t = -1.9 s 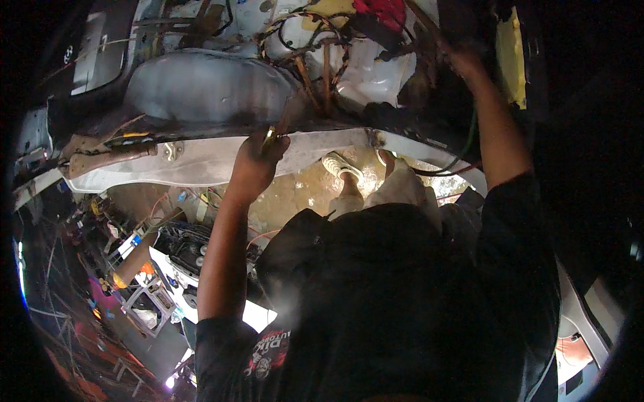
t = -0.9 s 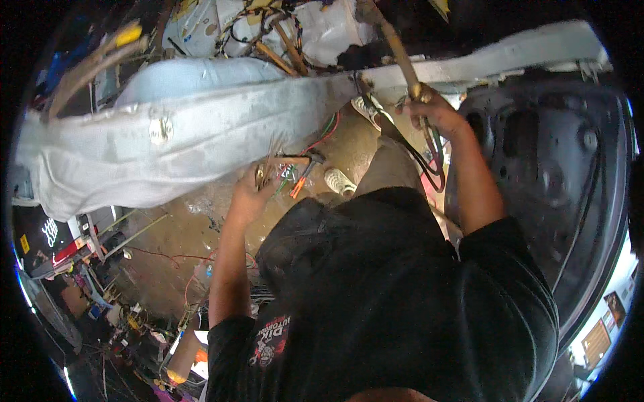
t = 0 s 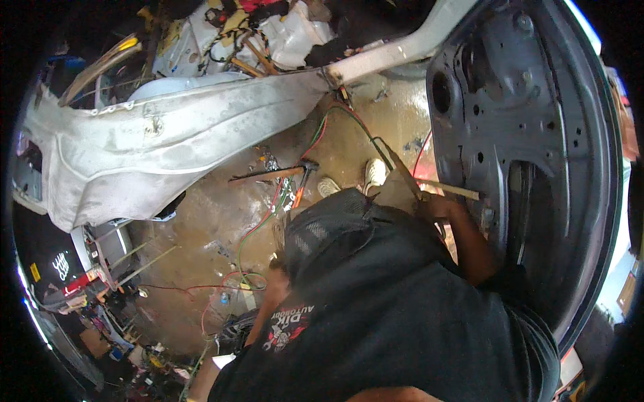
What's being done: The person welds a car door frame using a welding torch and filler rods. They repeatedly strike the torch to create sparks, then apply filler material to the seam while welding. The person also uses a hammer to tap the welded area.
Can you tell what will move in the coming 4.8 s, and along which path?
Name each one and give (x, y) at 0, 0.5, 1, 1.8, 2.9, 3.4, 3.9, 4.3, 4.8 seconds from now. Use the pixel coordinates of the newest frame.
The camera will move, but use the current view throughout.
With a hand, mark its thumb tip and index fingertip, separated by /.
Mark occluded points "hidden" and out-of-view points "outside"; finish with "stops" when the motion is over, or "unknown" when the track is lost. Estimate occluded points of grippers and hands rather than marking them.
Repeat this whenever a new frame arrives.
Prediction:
brass welding torch with red and green hoses: (404, 173) (395, 181) (415, 136) (435, 144) (480, 173) (498, 203) (498, 195) (491, 191) (490, 192)
bundle of thin filler rods: (278, 251) (261, 242) (274, 169) (361, 136) (416, 110) (416, 81) (411, 88) (425, 103) (428, 105)
long wooden stick: (443, 187) (443, 187) (443, 187) (443, 187) (418, 118) (421, 98) (415, 107) (426, 121) (430, 124)
left hand: (294, 270)/(292, 270) (269, 258)/(268, 257) (282, 182)/(277, 179) (369, 150)/(370, 141) (422, 121)/(419, 120) (422, 97)/(420, 92) (419, 101)/(414, 97) (429, 113)/(427, 105) (428, 116)/(426, 106)
right hand: (416, 213)/(413, 203) (409, 223)/(405, 212) (417, 172)/(420, 167) (424, 187)/(432, 177) (451, 211)/(471, 185) (461, 230)/(483, 213) (471, 234)/(487, 216) (468, 232)/(482, 216) (466, 231)/(481, 216)

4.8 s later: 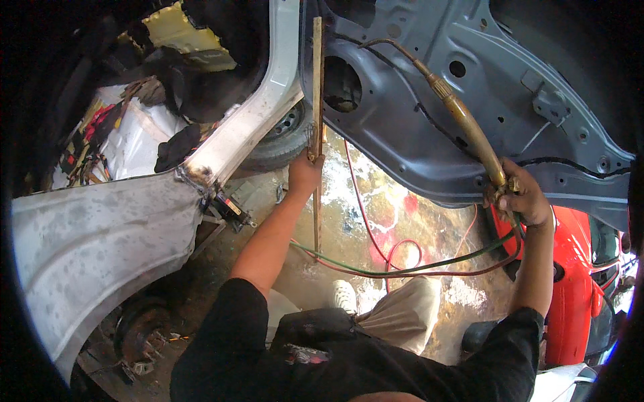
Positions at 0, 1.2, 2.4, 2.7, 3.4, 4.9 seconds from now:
brass welding torch with red and green hoses: (468, 127) (489, 114) (487, 96) (490, 104) (480, 140) (423, 182)
bundle of thin filler rods: (312, 146) (318, 148) (320, 146) (321, 146) (312, 157) (318, 170)
long wooden stick: (317, 131) (311, 140) (308, 138) (308, 144) (305, 153) (313, 151)
dark gray car door: (481, 103) (481, 103) (481, 103) (436, 112) (441, 131) (487, 142)
left hand: (321, 157)/(311, 150) (311, 161)/(302, 155) (314, 157)/(312, 157) (309, 158)/(306, 156) (312, 168)/(303, 159) (313, 180)/(307, 169)
right hand: (501, 206)/(490, 172) (514, 195)/(496, 156) (513, 184)/(497, 147) (507, 196)/(495, 154) (472, 253)/(478, 196) (434, 286)/(444, 218)

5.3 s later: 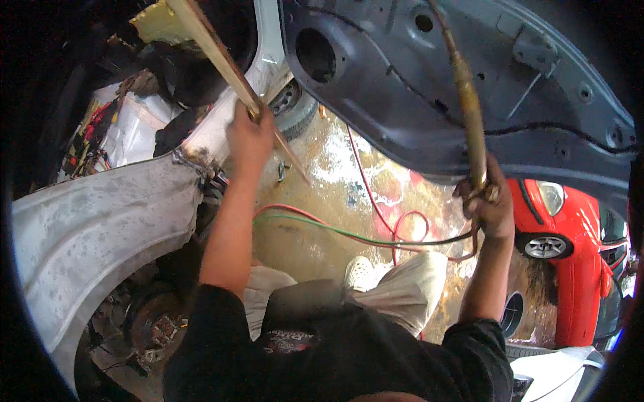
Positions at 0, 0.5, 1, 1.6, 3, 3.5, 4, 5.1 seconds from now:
brass welding torch with red and green hoses: (471, 111) (476, 113) (474, 111) (472, 109) (475, 114) (474, 114) (469, 110) (427, 150)
bundle of thin filler rods: (291, 116) (260, 83) (287, 122) (286, 118) (243, 154) (283, 138) (289, 132) (269, 148)
long wooden stick: (247, 95) (258, 77) (287, 109) (282, 105) (234, 148) (277, 135) (282, 123) (274, 137)
dark gray car door: (453, 75) (452, 70) (455, 70) (462, 68) (442, 90) (451, 75) (459, 69) (439, 78)
left hand: (265, 105)/(253, 103) (267, 88)/(254, 77) (281, 132)/(275, 116) (277, 127)/(272, 119) (239, 164)/(230, 154) (281, 146)/(275, 141) (283, 143)/(276, 135) (269, 160)/(263, 147)
right hand: (469, 202)/(473, 147) (479, 183)/(481, 131) (478, 182)/(482, 129) (479, 184)/(482, 129) (482, 182)/(483, 129) (481, 182)/(485, 127) (480, 186)/(482, 128) (429, 242)/(427, 209)

